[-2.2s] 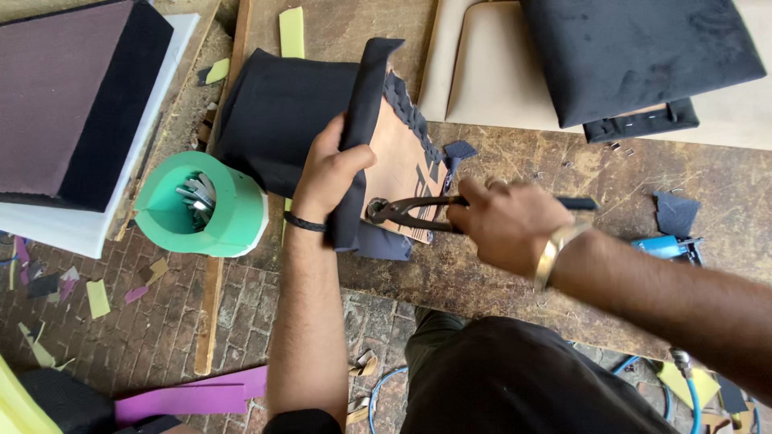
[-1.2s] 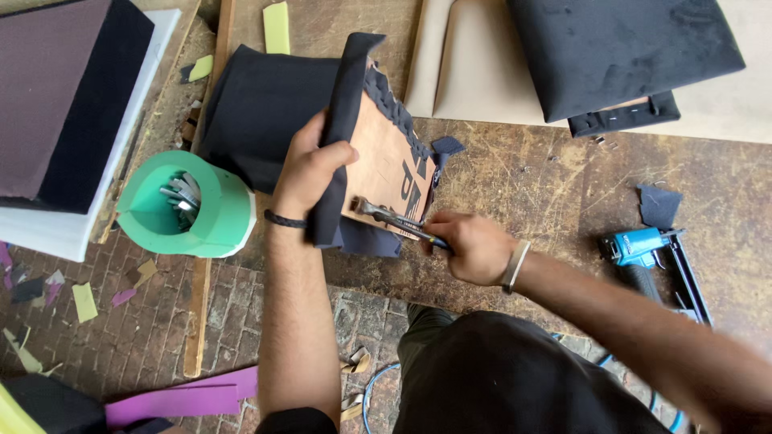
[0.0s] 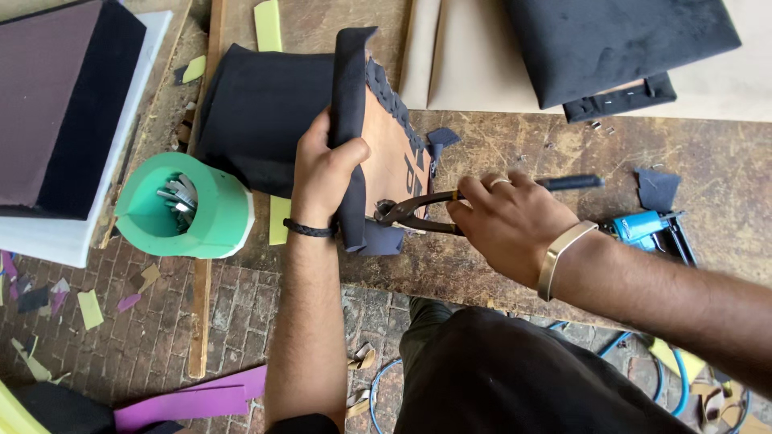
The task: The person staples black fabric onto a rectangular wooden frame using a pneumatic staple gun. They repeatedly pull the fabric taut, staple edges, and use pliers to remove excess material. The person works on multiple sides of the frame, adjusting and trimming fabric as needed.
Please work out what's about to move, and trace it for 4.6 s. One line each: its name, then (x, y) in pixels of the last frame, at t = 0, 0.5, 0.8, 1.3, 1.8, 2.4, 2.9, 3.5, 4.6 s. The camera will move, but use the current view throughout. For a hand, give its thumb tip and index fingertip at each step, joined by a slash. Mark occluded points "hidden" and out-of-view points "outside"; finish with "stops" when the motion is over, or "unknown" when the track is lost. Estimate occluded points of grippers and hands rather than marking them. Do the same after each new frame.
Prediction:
long metal pincers: (452, 210) (454, 207) (445, 206) (444, 213) (410, 229) (478, 255) (475, 263) (492, 273) (416, 219)
wooden panel with dark fabric: (380, 154) (379, 156) (370, 153) (372, 160) (370, 160) (359, 160) (354, 161) (345, 204) (342, 206)
crumpled black fabric strip: hidden hidden hidden hidden hidden (421, 178) (426, 184) (422, 204) hidden
left hand: (360, 145)/(359, 102) (359, 143)/(360, 108) (345, 146)/(347, 110) (345, 150)/(345, 113) (333, 151)/(336, 119) (323, 150)/(327, 112) (301, 150)/(311, 117) (275, 185)/(264, 168) (407, 195)/(407, 199)
right hand: (490, 237)/(461, 204) (507, 243)/(473, 208) (479, 224)/(451, 212) (476, 235)/(453, 215) (438, 247)/(418, 255) (492, 283)/(473, 268) (497, 282)/(476, 267) (476, 277)/(466, 264) (415, 190)/(389, 195)

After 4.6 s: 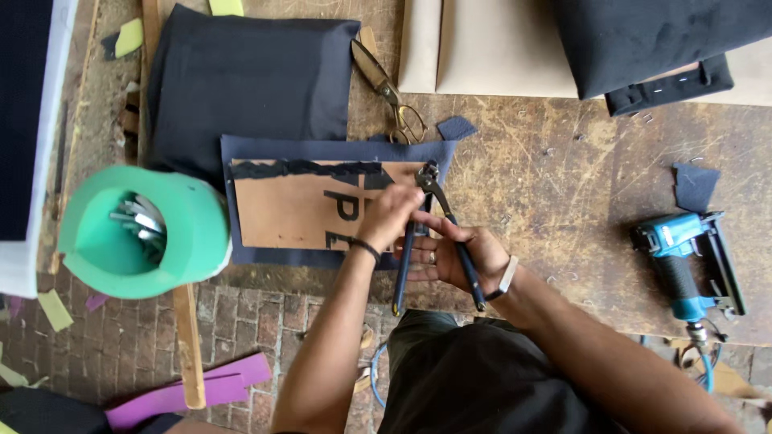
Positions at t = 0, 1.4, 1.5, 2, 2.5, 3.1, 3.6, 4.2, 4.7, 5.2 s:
long metal pincers: (437, 235) (467, 165) (465, 174) (465, 162) (472, 157) (460, 170) (456, 125) (505, 154) (483, 215) (529, 305)
crumpled black fabric strip: hidden (427, 189) (427, 189) (427, 189) (427, 189) (427, 189) (427, 189) (426, 204) (418, 217) (437, 246)
left hand: (417, 193)/(414, 194) (420, 165)/(415, 168) (422, 165)/(418, 166) (416, 156)/(434, 174) (423, 148)/(464, 150) (433, 162)/(451, 160) (410, 150)/(418, 160) (400, 155)/(381, 139) stops
right hand: (446, 222)/(406, 218) (487, 159)/(481, 162) (496, 167)/(482, 172) (490, 155)/(471, 159) (489, 152)/(488, 157) (458, 130)/(430, 85) (439, 135)/(440, 118) (566, 136)/(555, 136) (517, 245)/(512, 218) (597, 332)/(614, 302)

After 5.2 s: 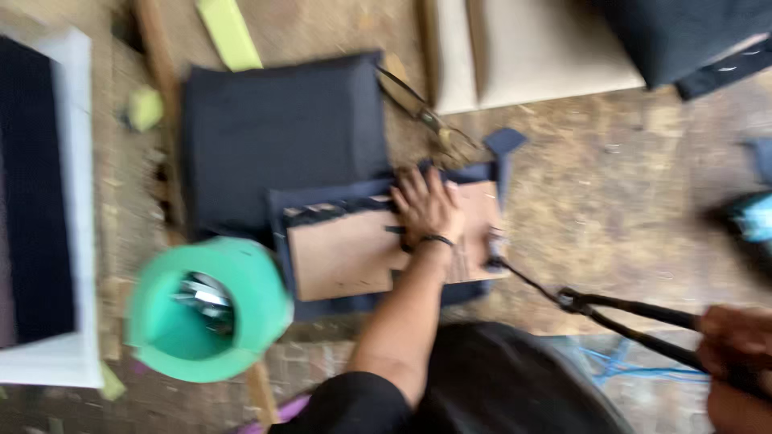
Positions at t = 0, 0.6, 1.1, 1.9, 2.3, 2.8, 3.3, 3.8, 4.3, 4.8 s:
long metal pincers: (657, 328) (623, 279) (654, 330) (568, 312) (561, 299) (531, 313) (545, 312) (572, 311) (562, 320) (559, 307)
crumpled black fabric strip: (504, 264) (488, 253) (482, 236) (489, 232) (485, 234) (489, 239) stops
left hand: (439, 176)/(418, 158) (476, 254)/(478, 226) (489, 245)/(481, 239) (485, 257)/(483, 246) (478, 271)/(476, 260) (474, 269)/(472, 262) (464, 241)/(472, 224) (472, 256)/(474, 222) (465, 240)/(473, 220) (464, 238)/(474, 221)
right hand: (765, 355)/(769, 313) (673, 307)/(723, 224) (729, 398)/(764, 303) (586, 324)/(595, 269) (585, 315)/(619, 257) (511, 352)/(612, 325) (571, 328)/(594, 319) (641, 342)/(636, 327) (602, 365)/(667, 335) (636, 319)/(642, 320)

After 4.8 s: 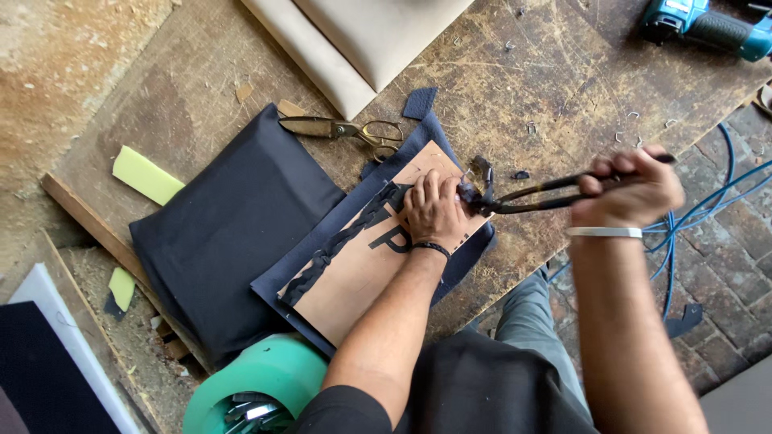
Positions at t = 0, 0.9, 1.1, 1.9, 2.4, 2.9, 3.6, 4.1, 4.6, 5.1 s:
long metal pincers: (567, 193) (680, 234) (722, 250) (567, 207) (720, 229) (769, 254) (577, 205) (529, 173) (497, 171) (571, 171)
left hand: (454, 197)/(452, 177) (475, 202)/(450, 179) (470, 206)/(473, 182) (467, 207)/(471, 201) (477, 195)/(480, 181) (551, 245)/(554, 243) (470, 199)/(468, 191) (467, 190)/(461, 189) (466, 194)/(466, 187) (471, 189)/(468, 191)
right hand: (638, 152)/(646, 151) (676, 235)/(696, 183) (720, 229)/(737, 158) (627, 235)/(663, 133) outside outside (664, 214)/(676, 130) (576, 175)/(559, 103) (498, 166)/(477, 137) (655, 129)/(650, 127)

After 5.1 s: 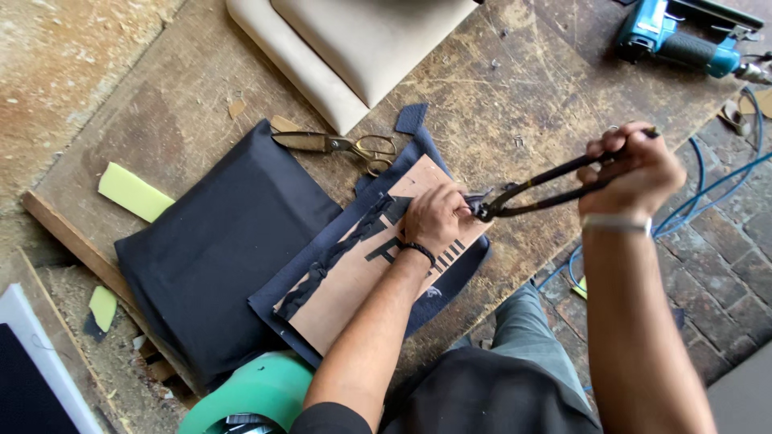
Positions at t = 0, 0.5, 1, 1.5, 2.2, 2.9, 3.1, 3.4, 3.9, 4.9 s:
long metal pincers: (561, 184) (527, 196) (557, 203) (555, 224) (540, 227) (573, 190) (589, 206) (537, 163) (474, 144) (548, 191)
crumpled black fabric strip: (474, 199) (455, 219) (489, 272) hidden hidden hidden hidden hidden hidden hidden
left hand: (464, 204)/(461, 206) (457, 209)/(459, 204) (493, 247)/(508, 248) (438, 226)/(431, 209) (435, 223)/(429, 206) (434, 223)/(426, 206) (436, 224)/(430, 207) (438, 223)/(433, 208) (436, 221)/(432, 205) (472, 206)/(475, 194)
right hand: (636, 144)/(631, 142) (552, 168)/(531, 140) (618, 212)/(621, 121) (600, 203)/(601, 191) (582, 245)/(579, 148) (675, 143)/(671, 141) (676, 171)/(652, 139) (610, 150)/(632, 62) (496, 117)/(505, 94) (604, 185)/(620, 110)

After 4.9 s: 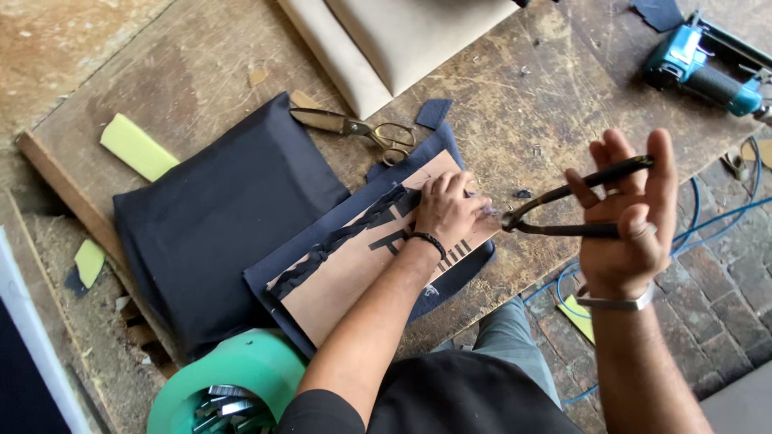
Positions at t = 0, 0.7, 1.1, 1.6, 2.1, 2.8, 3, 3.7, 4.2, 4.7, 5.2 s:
long metal pincers: (573, 207) (551, 222) (551, 228) (560, 228) (543, 219) (538, 196) (525, 197) (526, 178) (549, 180) (703, 201) outside
left hand: (479, 212)/(484, 201) (484, 217)/(479, 213) (475, 203)/(472, 203) (489, 203)/(485, 195) (479, 202)/(478, 201) (482, 204)/(473, 200) (477, 200)/(471, 199) (466, 191)/(461, 190) (463, 185)/(459, 189) (459, 181)/(458, 184) (481, 189)/(481, 179)
right hand: (636, 210)/(657, 138) (589, 214)/(607, 193) (574, 223)/(595, 205) (574, 218)/(599, 200) (556, 212)/(579, 189) (538, 207)/(617, 146) (526, 200)/(577, 164) (559, 182)/(602, 105) (643, 143)/(642, 150) (700, 210)/(720, 188) outside

